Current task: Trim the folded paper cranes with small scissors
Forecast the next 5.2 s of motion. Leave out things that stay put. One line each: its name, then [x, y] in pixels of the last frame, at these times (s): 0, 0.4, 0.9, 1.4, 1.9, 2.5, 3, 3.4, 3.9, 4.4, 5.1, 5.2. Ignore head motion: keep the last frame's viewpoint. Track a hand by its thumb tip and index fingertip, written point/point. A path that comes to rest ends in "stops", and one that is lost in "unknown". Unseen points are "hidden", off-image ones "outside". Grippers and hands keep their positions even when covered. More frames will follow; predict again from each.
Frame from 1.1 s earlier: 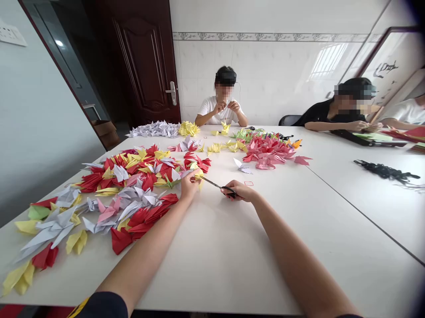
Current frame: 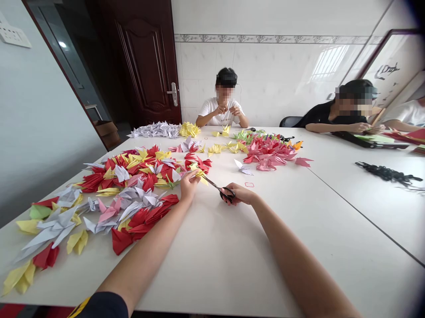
yellow paper crane: [200, 175] [200, 176] [200, 176] [200, 176] [200, 176] [200, 177] [200, 176] [198, 176] [199, 176] [197, 174] [192, 170] [193, 170]
left hand: [201, 176]/[199, 169] [201, 180]/[200, 170] [198, 182]/[200, 173] [200, 182]/[199, 174] [199, 182]/[199, 176] [199, 183]/[199, 176] [199, 182]/[199, 175] [199, 182]/[198, 174] [200, 182]/[198, 173] [198, 177]/[196, 172] [191, 173]/[190, 173] [192, 172]/[192, 172]

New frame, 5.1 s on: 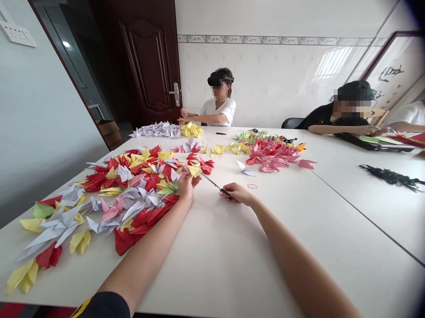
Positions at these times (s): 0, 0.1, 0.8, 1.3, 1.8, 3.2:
black-handled scissors: [221, 190] [221, 190] [221, 189] [225, 177] [225, 168] [233, 176]
yellow paper crane: [195, 170] [196, 171] [199, 168] [215, 151] [221, 163] [215, 166]
left hand: [193, 173]/[193, 173] [195, 173]/[194, 173] [199, 171]/[199, 172] [200, 167]/[201, 170] [202, 173]/[202, 172] [204, 175]/[204, 174]
right hand: [218, 194]/[228, 197] [218, 194]/[228, 197] [216, 192]/[227, 197] [220, 184]/[231, 189] [222, 169]/[227, 177] [232, 181]/[242, 182]

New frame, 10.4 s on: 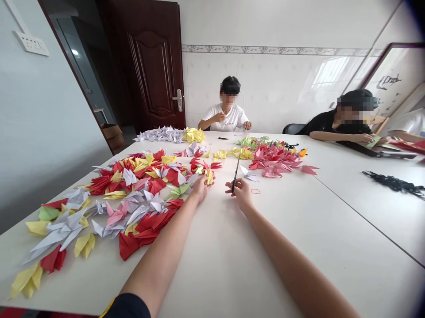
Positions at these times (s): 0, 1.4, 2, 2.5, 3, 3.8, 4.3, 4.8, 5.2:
black-handled scissors: [235, 178] [224, 176] [226, 176] [227, 175] [232, 174] stops
yellow paper crane: [209, 176] [215, 178] [219, 178] [216, 176] [217, 179] [218, 180] [217, 179] [218, 180] [214, 179]
left hand: [211, 177]/[212, 174] [222, 183]/[212, 178] [221, 181]/[216, 176] [219, 180]/[214, 180] [218, 180]/[213, 181] [222, 183]/[216, 180] [221, 180]/[219, 174] unknown
right hand: [227, 183]/[233, 185] [220, 182]/[227, 183] [219, 181]/[227, 182] [219, 182]/[225, 180] stops

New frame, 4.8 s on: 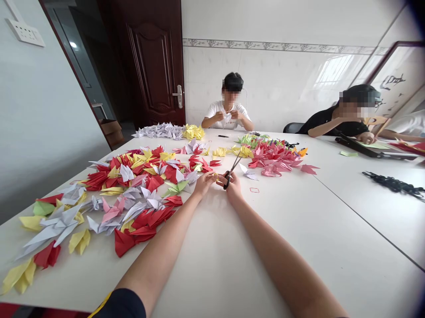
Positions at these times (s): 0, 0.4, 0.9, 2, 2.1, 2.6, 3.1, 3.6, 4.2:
black-handled scissors: [231, 172] [231, 172] [231, 173] [225, 174] [223, 174] [222, 175] [220, 178] [223, 176] [223, 176]

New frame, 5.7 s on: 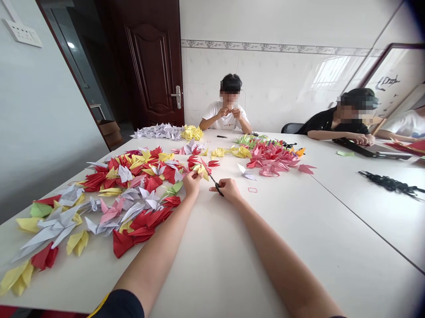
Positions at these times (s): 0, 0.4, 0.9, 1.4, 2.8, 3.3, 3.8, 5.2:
yellow paper crane: [201, 171] [199, 171] [199, 168] [196, 167] [191, 167] stops
left hand: [202, 173]/[201, 171] [200, 172]/[198, 171] [200, 174]/[198, 173] [196, 174]/[196, 172] [193, 172]/[191, 173] [193, 173]/[192, 174] [193, 170]/[194, 170] [192, 171]/[193, 170]

